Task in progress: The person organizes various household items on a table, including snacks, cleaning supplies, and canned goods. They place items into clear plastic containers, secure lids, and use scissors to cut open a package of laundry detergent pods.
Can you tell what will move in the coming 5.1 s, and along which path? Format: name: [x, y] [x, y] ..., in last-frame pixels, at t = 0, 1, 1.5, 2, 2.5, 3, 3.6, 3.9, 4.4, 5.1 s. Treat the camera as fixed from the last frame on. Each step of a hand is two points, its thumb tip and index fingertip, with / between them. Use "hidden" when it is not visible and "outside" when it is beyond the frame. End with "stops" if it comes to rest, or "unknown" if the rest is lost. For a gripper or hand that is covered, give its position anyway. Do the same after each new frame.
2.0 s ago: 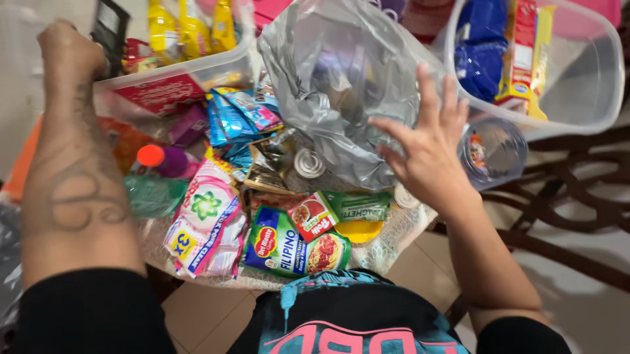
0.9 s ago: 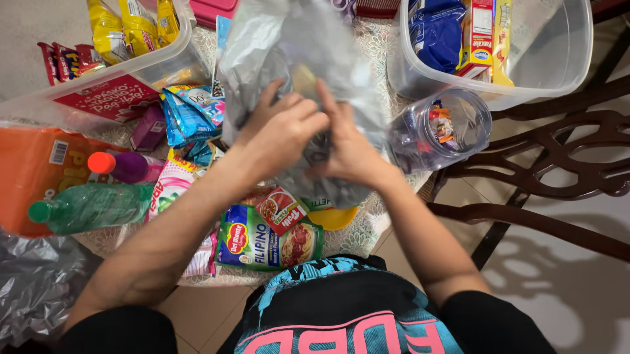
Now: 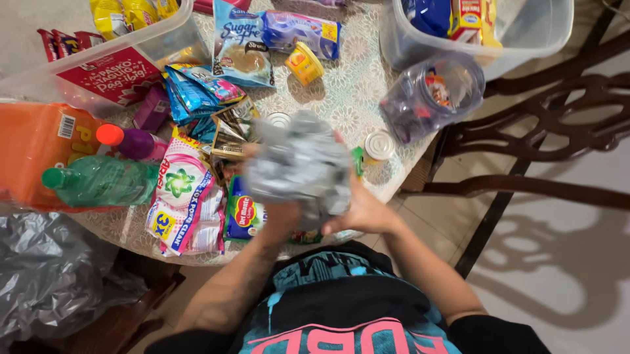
gray plastic bag: [298, 169] [449, 192] hidden hidden hidden hidden hidden hidden hidden hidden
light blue coffee pouch: [242, 46] [242, 46] [252, 34] [235, 24] [298, 18] outside [57, 18] outside outside [224, 37]
red snack packets: [59, 44] [59, 44] [59, 44] [59, 44] [59, 44] [59, 44] [59, 44] [59, 44] [112, 94] [117, 103]
mixed nuts packet: [96, 47] [96, 47] [96, 47] [96, 47] [96, 47] [96, 47] [96, 47] [96, 47] [133, 76] [136, 97]
yellow snack bag: [108, 18] [108, 18] [108, 18] [108, 18] [108, 18] [108, 18] [102, 42] outside stops
left hand: [318, 185]/[285, 153] [437, 212]/[426, 160] [253, 80]/[243, 66] [253, 52]/[207, 29] [236, 61]/[243, 24] outside [55, 28]/[39, 5] outside [97, 74]/[92, 66] [126, 77]/[87, 56]
right hand: [336, 226]/[333, 153] [448, 203]/[444, 171] [431, 128]/[437, 125] [469, 124]/[473, 116] [446, 76]/[485, 10] outside [144, 55]/[137, 40] [73, 32]/[59, 6] [333, 2]/outside outside

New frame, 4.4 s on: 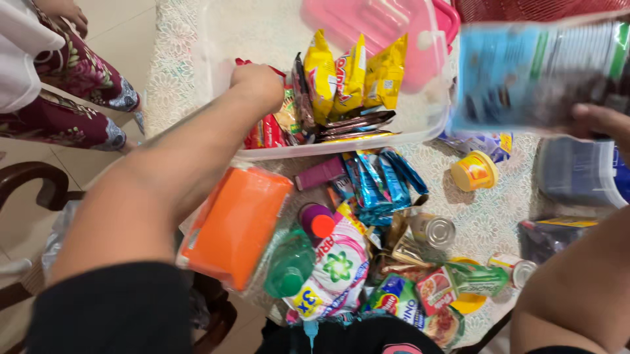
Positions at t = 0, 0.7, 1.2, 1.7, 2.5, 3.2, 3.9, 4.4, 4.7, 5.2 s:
black snack packet: [302, 96] [302, 96] [295, 129] [299, 124] [292, 130] [288, 92] stops
light blue coffee pouch: [541, 77] [439, 151] [439, 151] [439, 151] [439, 151] [439, 151] [439, 151] [439, 151] [440, 150] [527, 82]
red snack packets: [264, 123] [263, 131] [271, 145] [262, 136] [258, 144] [251, 95] stops
mixed nuts packet: [287, 110] [282, 131] [281, 128] [280, 123] [277, 109] [273, 90] stops
yellow snack bag: [319, 77] [319, 77] [308, 108] [326, 111] [318, 117] [304, 88] [302, 74] [318, 98] [312, 88] [312, 88]
stack of brown and gold snack bars: [356, 126] [356, 126] [356, 126] [356, 126] [356, 126] [350, 144] [350, 138] [352, 137] [363, 138] [371, 141]
left hand: [264, 102]/[257, 88] [282, 110]/[249, 70] [277, 92]/[265, 55] [277, 100]/[281, 80] [276, 91]/[280, 56] [298, 158]/[300, 153] [337, 141]/[332, 134] [301, 119]/[310, 96] [332, 163]/[340, 135] [346, 163]/[358, 121]
right hand: [553, 169]/[557, 153] [471, 120]/[469, 74] [290, 105]/[292, 86] [309, 118]/[290, 98] [294, 107]/[282, 76] [322, 115]/[298, 106] [477, 115]/[491, 96] [461, 153]/[480, 129] [433, 159]/[459, 132] [604, 86]/[612, 76]

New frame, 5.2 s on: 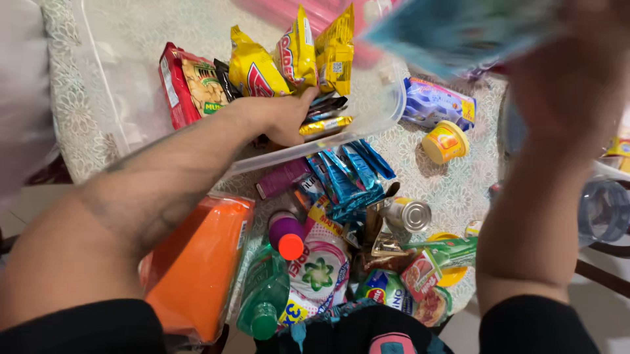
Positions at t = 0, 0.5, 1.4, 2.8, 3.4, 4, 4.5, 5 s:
light blue coffee pouch: [463, 29] [366, 15] [370, 72] [307, 38] [237, 75] [243, 76] [235, 74] [231, 66]
red snack packets: [177, 87] [177, 87] [177, 87] [177, 87] [190, 119] [192, 122] [194, 109] [182, 94]
stack of brown and gold snack bars: [325, 115] [303, 129] [297, 130] [300, 110] [289, 132] stops
left hand: [302, 141]/[310, 94] [288, 132]/[296, 120] [283, 131]/[306, 113] [261, 129]/[251, 114] [192, 112]/[198, 108] [202, 101]/[181, 53] [211, 87]/[178, 51] [201, 68]/[183, 59]
right hand: [549, 24]/[557, 12] [367, 61]/[368, 13] [370, 63]/[381, 40] [328, 63]/[326, 31] [238, 69]/[236, 35] [234, 67]/[243, 44] [219, 70]/[233, 38] [222, 65]/[229, 51]

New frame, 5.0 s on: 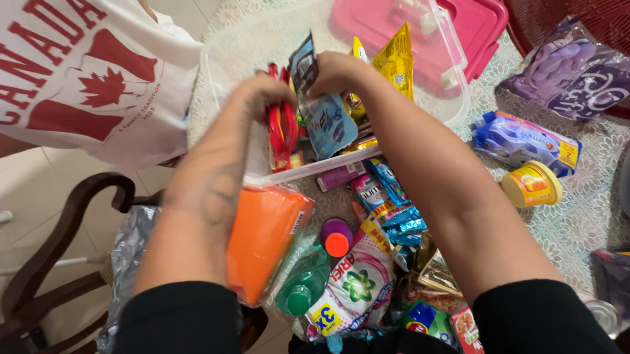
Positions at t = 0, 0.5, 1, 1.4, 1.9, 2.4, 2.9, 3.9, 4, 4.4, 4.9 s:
light blue coffee pouch: [320, 100] [314, 112] [304, 99] [320, 81] stops
red snack packets: [281, 123] [283, 140] [269, 125] [260, 113] [297, 102] stops
mixed nuts packet: hidden hidden [284, 96] [281, 113] [318, 102] stops
strip of blue sachets: [396, 202] [396, 202] [396, 202] [396, 202] [424, 187] [446, 155] [446, 169] [487, 175] stops
blue and white wipes pack: [527, 143] [527, 143] [527, 143] [527, 143] [527, 143] [527, 143] [527, 143] [527, 143] [538, 130] [621, 104] [495, 279]
left hand: [296, 102]/[284, 97] [291, 112]/[263, 83] [274, 116]/[280, 100] [269, 126]/[274, 106] [349, 261]/[355, 206] outside/[459, 315] [499, 351]/[498, 307] [455, 302]/[451, 271] [456, 301]/[452, 271] [477, 296]/[467, 266] [511, 291]/[465, 220]
right hand: [312, 97]/[319, 87] [300, 94]/[312, 72] [314, 108]/[316, 89] [412, 120]/[407, 100] [436, 205]/[418, 164] [470, 163]/[461, 136] [455, 176]/[457, 149] [553, 133]/[554, 96] [537, 154]/[551, 110] [603, 137]/[619, 107] unknown

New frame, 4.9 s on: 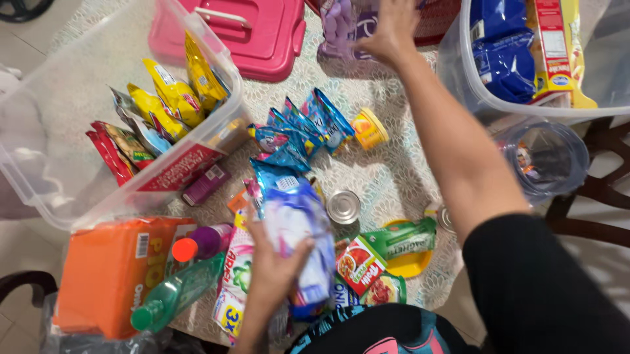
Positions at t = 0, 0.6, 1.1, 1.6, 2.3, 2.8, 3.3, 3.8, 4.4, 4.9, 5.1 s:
blue and white wipes pack: [298, 236] [322, 247] stops
purple Puff bag: [352, 31] [302, 109] [279, 284] [345, 311] [351, 301] [309, 272] [326, 272] [396, 253] [396, 163] [388, 185] [388, 185]
clear plastic candy jar: [541, 160] [541, 160] [541, 160] [541, 160] [541, 160] [541, 160] [529, 171] [518, 171] [522, 160] [490, 145] [484, 150]
left hand: [309, 241]/[257, 200] [330, 226]/[275, 195] [312, 323]/[257, 327] [355, 351]/[340, 333] outside/[349, 330] [337, 280]/[330, 288] [362, 265]/[358, 282] [439, 244]/[431, 233] [435, 180]/[417, 155] [361, 207]/[352, 170] [377, 208]/[369, 170]

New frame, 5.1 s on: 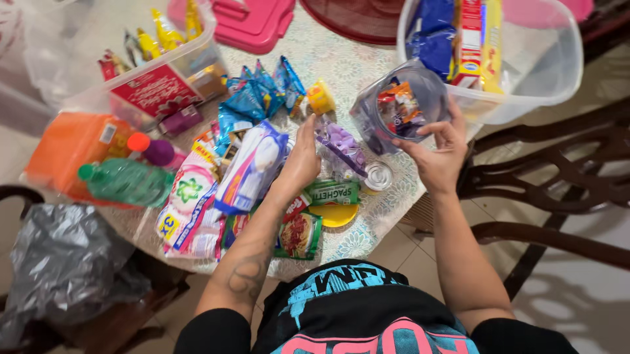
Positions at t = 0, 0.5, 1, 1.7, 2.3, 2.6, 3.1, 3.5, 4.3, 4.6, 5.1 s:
blue and white wipes pack: [251, 167] [245, 165] [267, 154] [246, 153] [269, 172] [254, 178] [240, 178] [240, 178] [281, 167] [288, 148] [295, 141]
clear plastic candy jar: [400, 106] [412, 106] [396, 91] [410, 96] [395, 96] [332, 139] [296, 189] [298, 191] [449, 121] [448, 127] [342, 188]
left hand: [313, 153]/[309, 114] [287, 164]/[286, 137] [260, 191]/[243, 162] [230, 184]/[214, 156] [260, 196]/[247, 172] [272, 208]/[247, 168] [299, 232]/[262, 165] [294, 228]/[266, 164] [273, 194]/[253, 147] [291, 172]/[250, 122] [329, 250]/[282, 155]
right hand: [397, 141]/[420, 135] [406, 139]/[429, 133] [397, 140]/[427, 132] [413, 147]/[444, 143] [402, 148]/[430, 143] [363, 189]/[380, 162] [317, 255]/[314, 143] [313, 246]/[316, 152] [427, 177]/[526, 111] [427, 187]/[516, 110] [369, 269]/[412, 139]

